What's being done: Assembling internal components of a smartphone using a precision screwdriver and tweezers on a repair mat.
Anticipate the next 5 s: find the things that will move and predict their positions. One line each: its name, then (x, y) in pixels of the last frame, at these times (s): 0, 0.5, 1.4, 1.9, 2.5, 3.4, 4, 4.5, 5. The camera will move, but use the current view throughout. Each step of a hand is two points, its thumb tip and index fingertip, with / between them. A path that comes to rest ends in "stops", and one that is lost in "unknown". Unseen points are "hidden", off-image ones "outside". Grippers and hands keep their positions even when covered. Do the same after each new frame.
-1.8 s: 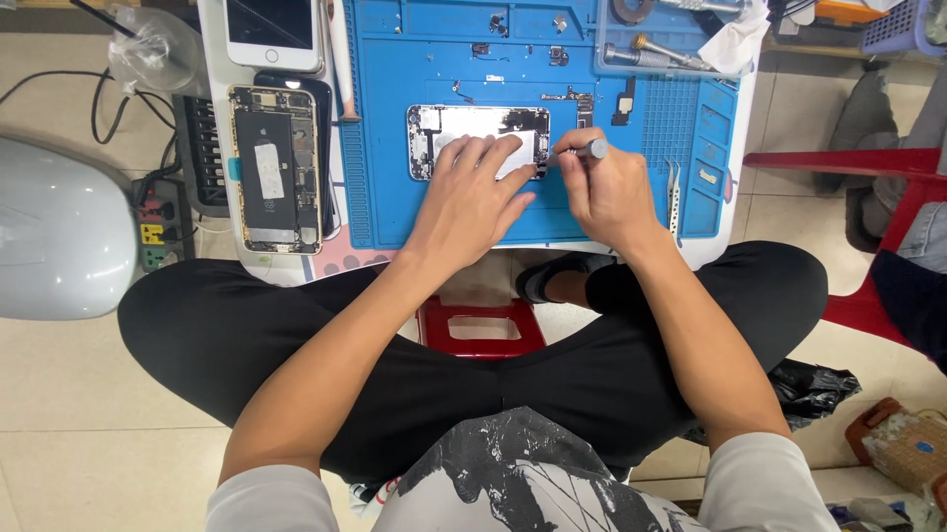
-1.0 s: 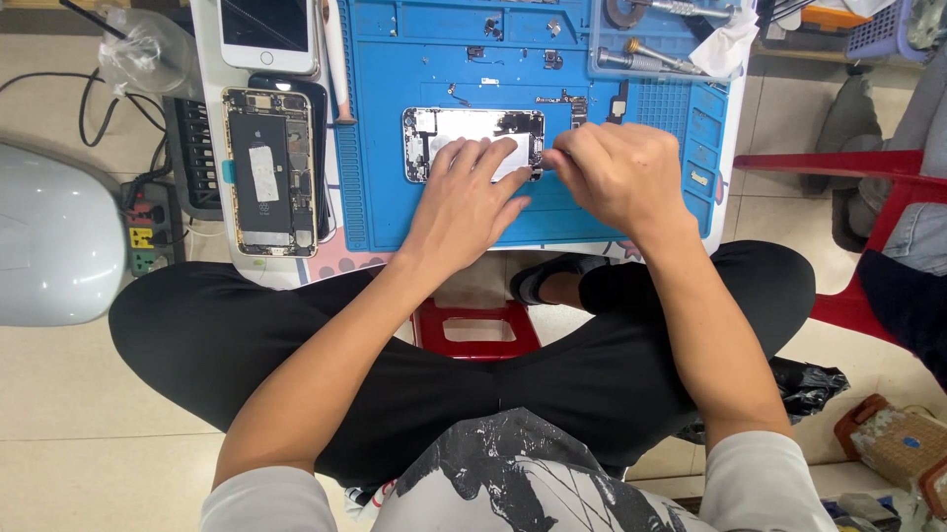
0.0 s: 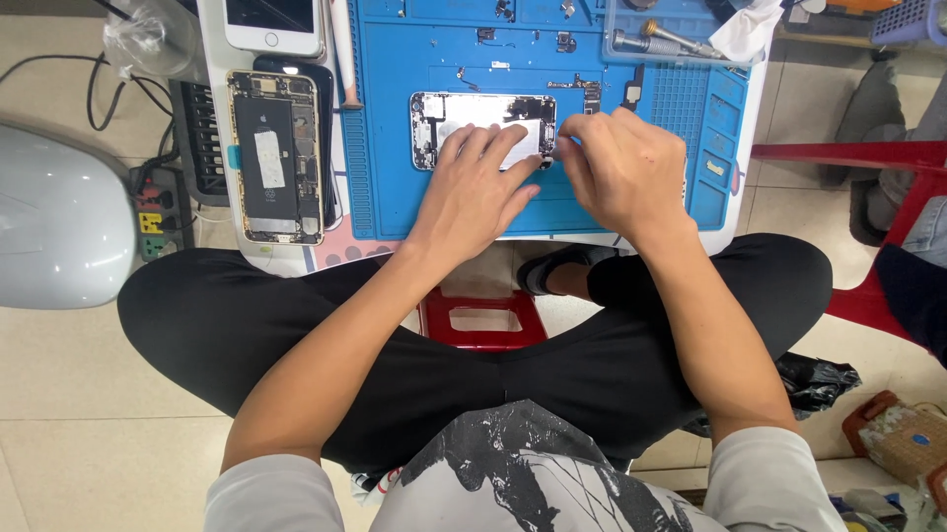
silver precision screwdriver: (561, 151) (562, 155) (572, 150) (570, 155) (581, 167) (601, 165) (589, 166) (577, 164) (576, 159)
left hand: (538, 187)/(533, 164) (536, 186)/(534, 164) (537, 187)/(532, 165) (531, 182)/(532, 161) (530, 178)/(537, 156) (529, 174)/(531, 161) (520, 171)/(527, 158) (527, 171)/(528, 160) (530, 173)/(528, 166)
right hand: (572, 137)/(568, 129) (573, 149)/(564, 137) (569, 142)/(569, 129) (596, 142)/(575, 141) (593, 150)/(579, 146) (573, 162)/(577, 158) (563, 163)/(567, 159) (554, 165)/(560, 159) (559, 147)/(578, 145)

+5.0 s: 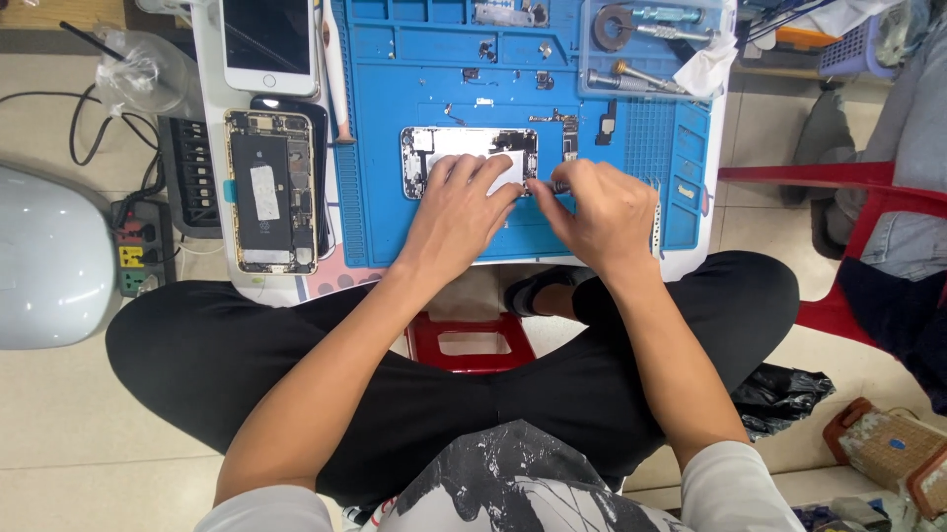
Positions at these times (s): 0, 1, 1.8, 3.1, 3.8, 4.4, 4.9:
silver precision screwdriver: (556, 188) hidden (547, 189) (542, 189) (542, 191) (547, 191) (683, 45)
right hand: (540, 177)/(558, 174) (547, 185)/(546, 191) (553, 188)/(549, 172) (553, 174)/(548, 160) (556, 180)/(544, 159) (562, 184)/(550, 171) (709, 59)/(701, 36)

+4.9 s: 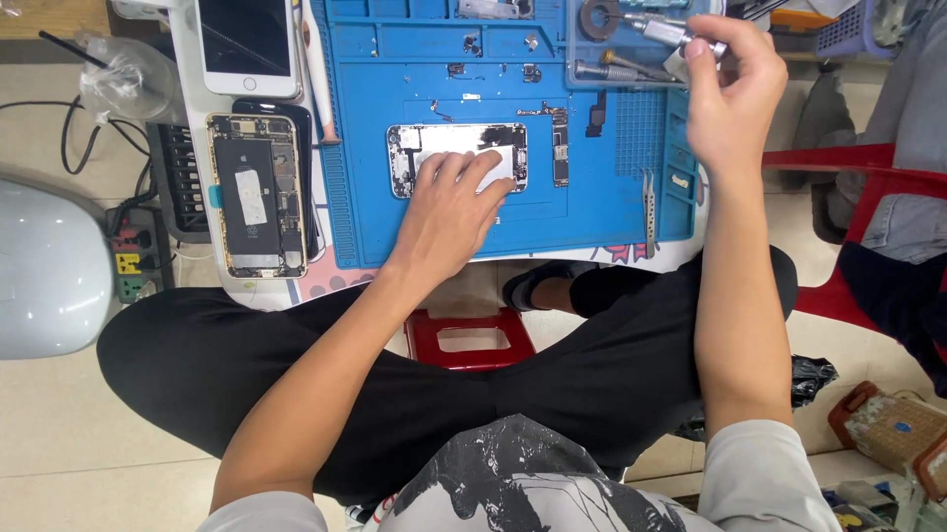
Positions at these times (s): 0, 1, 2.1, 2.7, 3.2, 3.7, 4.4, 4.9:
silver precision screwdriver: (670, 33) (644, 49) stops
curved metal tweezers: (648, 214) (643, 204) (566, 163) (564, 149) (562, 149) (557, 147) stops
right hand: (698, 46)/(690, 22) (641, 215)/(649, 200) (544, 151)/(540, 161) (532, 158)/(529, 166) (532, 158)/(527, 159) (530, 160)/(526, 161) (531, 149)/(523, 158) (527, 152)/(521, 162)

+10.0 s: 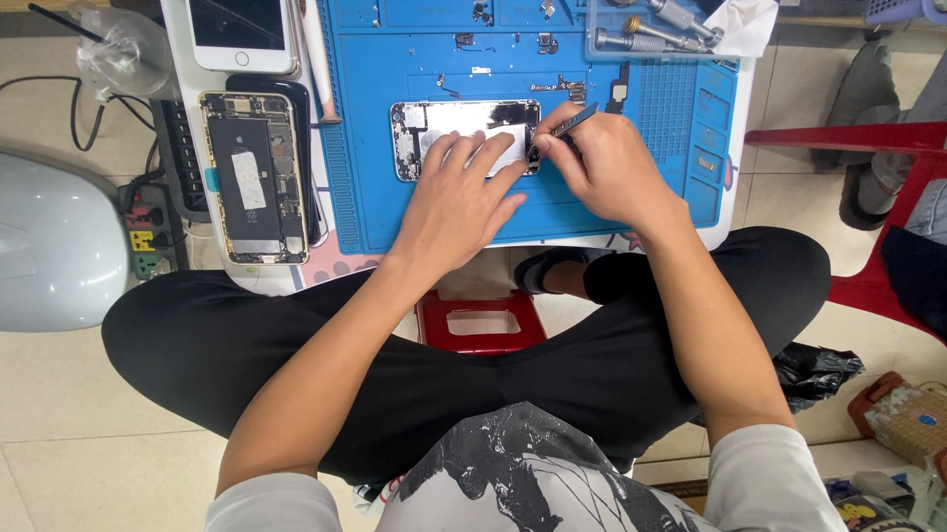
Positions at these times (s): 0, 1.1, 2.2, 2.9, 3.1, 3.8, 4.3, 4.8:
right hand: (539, 135)/(536, 140) (545, 123)/(542, 138) (545, 132)/(555, 162) (542, 128)/(536, 142) stops

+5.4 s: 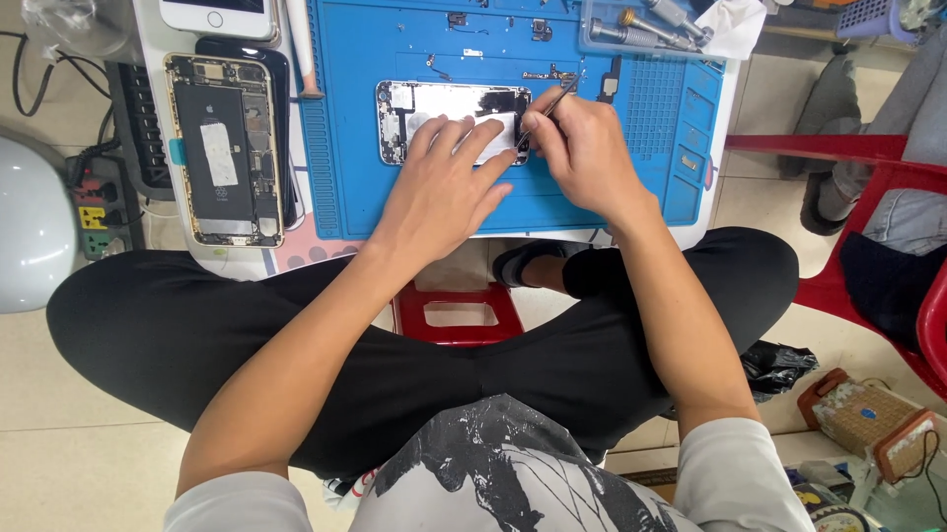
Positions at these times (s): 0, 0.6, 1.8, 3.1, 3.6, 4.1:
curved metal tweezers: (547, 109) (556, 133) (557, 160) (552, 166) stops
right hand: (535, 113)/(537, 135) (528, 126)/(530, 145) (533, 150)/(523, 151) stops

